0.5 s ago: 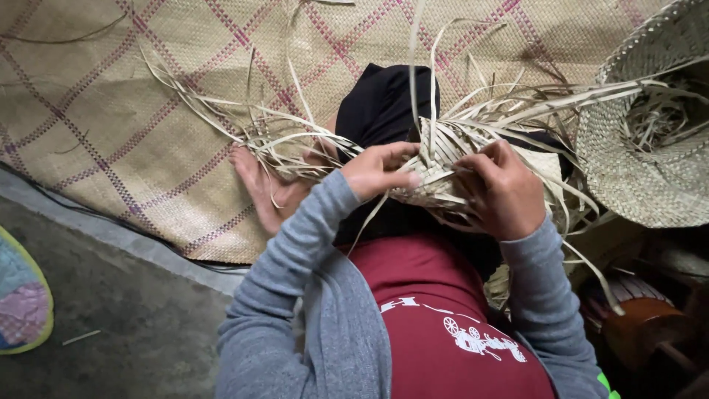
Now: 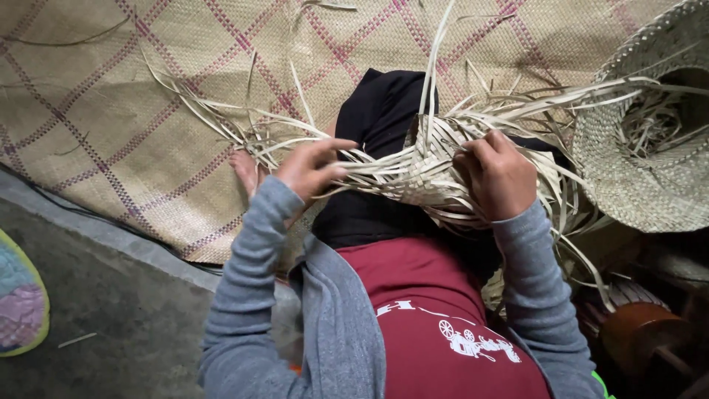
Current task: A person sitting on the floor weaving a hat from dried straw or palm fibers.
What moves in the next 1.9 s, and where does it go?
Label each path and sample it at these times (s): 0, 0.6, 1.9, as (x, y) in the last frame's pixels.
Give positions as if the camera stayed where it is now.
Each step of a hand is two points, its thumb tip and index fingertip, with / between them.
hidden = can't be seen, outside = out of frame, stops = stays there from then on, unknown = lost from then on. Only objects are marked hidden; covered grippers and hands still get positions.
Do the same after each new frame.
partly woven straw hat: (434, 172) (430, 170) (452, 171)
left hand: (347, 177)/(355, 141) (357, 145)/(397, 152) (419, 175)/(426, 163)
right hand: (457, 155)/(466, 150) (457, 154)/(463, 148) (482, 148)/(475, 150)

